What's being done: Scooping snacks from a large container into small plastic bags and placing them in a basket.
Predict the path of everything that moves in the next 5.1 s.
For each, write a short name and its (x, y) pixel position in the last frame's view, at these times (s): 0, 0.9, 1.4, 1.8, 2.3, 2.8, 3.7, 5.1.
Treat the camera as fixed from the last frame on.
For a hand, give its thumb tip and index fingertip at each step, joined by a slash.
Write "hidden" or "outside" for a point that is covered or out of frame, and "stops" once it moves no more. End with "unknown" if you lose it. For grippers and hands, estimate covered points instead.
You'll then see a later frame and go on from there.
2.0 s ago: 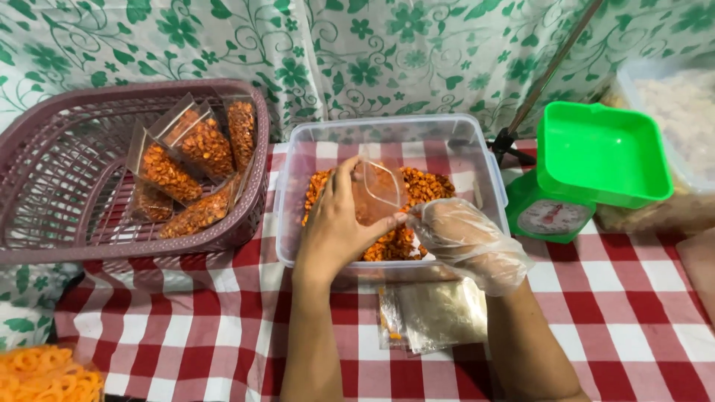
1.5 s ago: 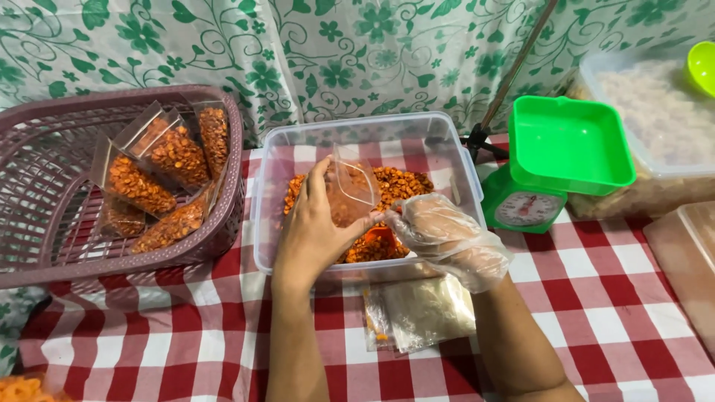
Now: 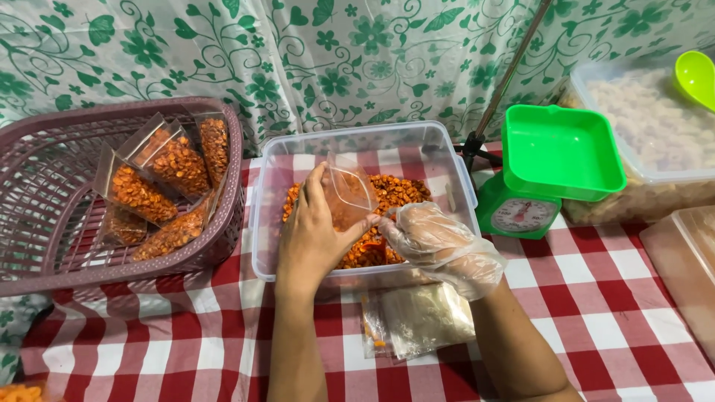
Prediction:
orange plastic ladle: (375, 232) (384, 213) (389, 213) (389, 216) (391, 216) (392, 218) (390, 215) (393, 205)
right hand: (383, 223)/(398, 239) (383, 218)/(396, 234) (391, 215)/(405, 232) (397, 207)/(412, 224) (400, 200)/(414, 220) (402, 198)/(417, 219) (400, 197)/(419, 220) (406, 186)/(419, 204)

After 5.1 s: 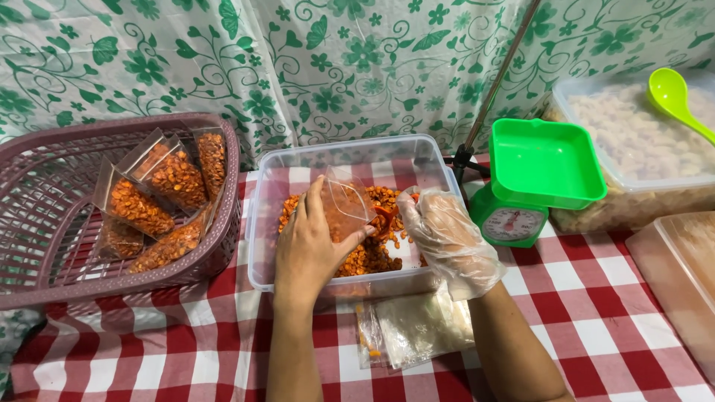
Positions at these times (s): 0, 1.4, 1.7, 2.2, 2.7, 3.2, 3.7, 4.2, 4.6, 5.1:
small clear zip bag: (345, 208) (353, 213) (355, 212) (339, 207) (329, 207) (333, 206) (339, 206) stops
orange plastic ladle: (387, 216) (424, 182) (427, 186) (371, 190) (355, 189) (391, 166) (392, 238) (397, 226) (406, 261) (383, 259)
left hand: (371, 233)/(320, 179) (368, 242)/(330, 183) (376, 238)/(336, 179) (360, 223)/(313, 186) (360, 214)/(302, 189) (362, 217)/(305, 183) (365, 227)/(309, 184) stops
right hand: (398, 197)/(411, 215) (474, 172)/(454, 172) (484, 178)/(464, 188) (399, 224)/(393, 202) (380, 239)/(374, 217) (412, 204)/(404, 182) (395, 224)/(398, 222) (392, 232)/(397, 234) (392, 239)/(398, 244) (388, 230)/(394, 237)

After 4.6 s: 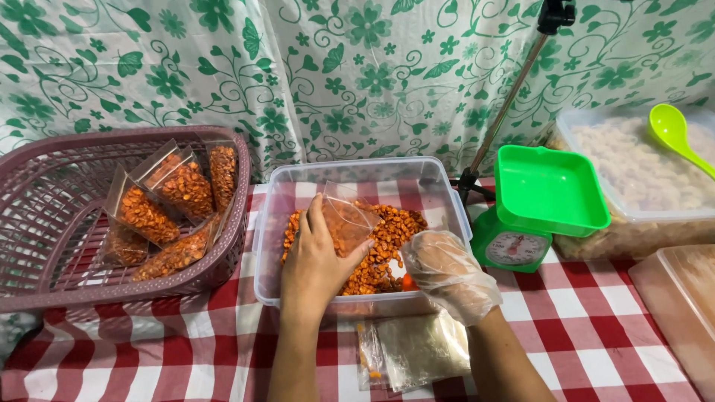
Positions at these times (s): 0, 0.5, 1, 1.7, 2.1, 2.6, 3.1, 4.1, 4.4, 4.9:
orange plastic ladle: (409, 280) (387, 277) (392, 265) (382, 279) (391, 260) (388, 282) (378, 271) (381, 258) (388, 244) (401, 231)
right hand: (396, 257)/(401, 262) (393, 248)/(398, 255) (395, 251)/(402, 261) (394, 252)/(408, 271) (392, 248)/(402, 254) (394, 260)/(410, 277) (389, 242)/(404, 260) (396, 231)/(401, 242) (406, 221)/(409, 229) (423, 199)/(417, 218)

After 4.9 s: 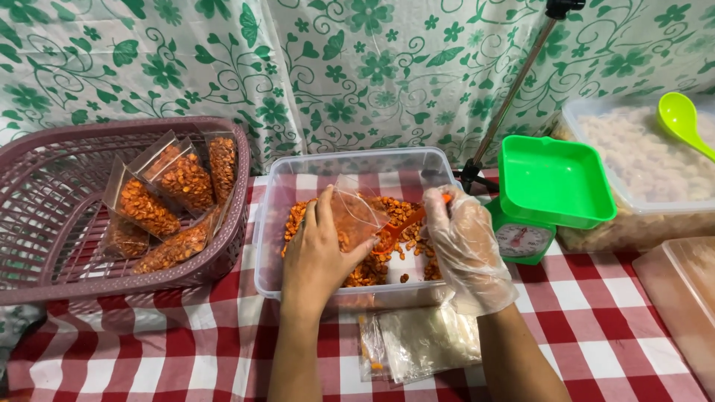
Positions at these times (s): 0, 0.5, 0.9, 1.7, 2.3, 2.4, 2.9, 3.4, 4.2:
orange plastic ladle: (404, 223) (421, 200) (437, 193) (384, 205) (370, 208) (366, 208) (406, 200) (404, 245) (394, 276)
left hand: (373, 249)/(330, 192) (369, 249)/(336, 193) (376, 243)/(339, 190) (367, 242)/(329, 196) (366, 229)/(317, 194) (367, 229)/(315, 194) (369, 232)/(317, 192) (370, 239)/(322, 193) (369, 242)/(323, 193)
right hand: (427, 191)/(420, 210) (463, 177)/(453, 184) (480, 187)/(483, 187) (403, 231)/(408, 216) (390, 247)/(374, 230) (388, 248)/(372, 231) (417, 212)/(412, 200) (415, 238)/(414, 229) (401, 230)/(407, 236)

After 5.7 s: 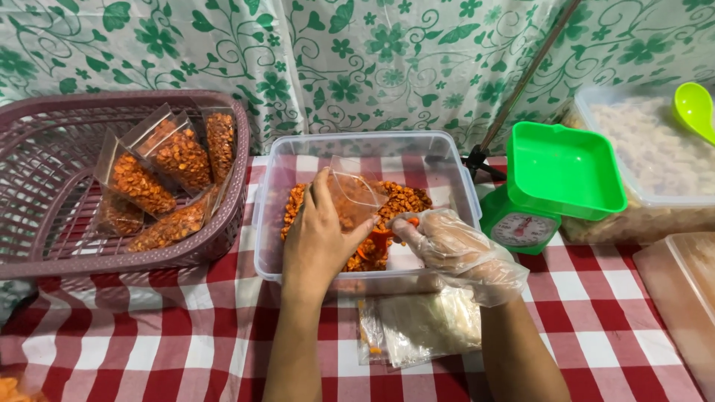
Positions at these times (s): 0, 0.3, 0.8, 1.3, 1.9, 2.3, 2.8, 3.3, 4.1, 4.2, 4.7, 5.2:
orange plastic ladle: (387, 232) (387, 230) (382, 245) (380, 254) (399, 225) (444, 177) (405, 181) (412, 171) (416, 218) (414, 225) (404, 262) (384, 262)
right hand: (386, 232)/(404, 253) (386, 235)/(405, 255) (393, 237)/(411, 255) (387, 234)/(397, 249) (419, 189)/(414, 220) (499, 170)/(468, 165) (437, 213)/(427, 189) (437, 204)/(434, 184) (409, 198)/(412, 198) (408, 199)/(412, 200) (410, 208)/(416, 216) (407, 206)/(418, 222)

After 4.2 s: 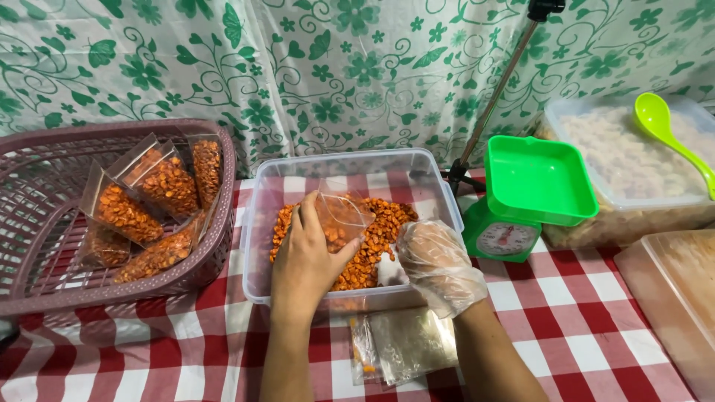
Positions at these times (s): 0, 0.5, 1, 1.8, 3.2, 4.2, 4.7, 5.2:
orange plastic ladle: (398, 240) (390, 277) (370, 278) (377, 236) (393, 200) (393, 218) (394, 244) (392, 248)
right hand: (390, 215)/(395, 216) (392, 223)/(400, 231) (390, 222)/(402, 237) (390, 213)/(402, 245) (427, 220)/(410, 203) (406, 205)/(402, 200) (392, 231)/(394, 233) (384, 243)/(393, 251)

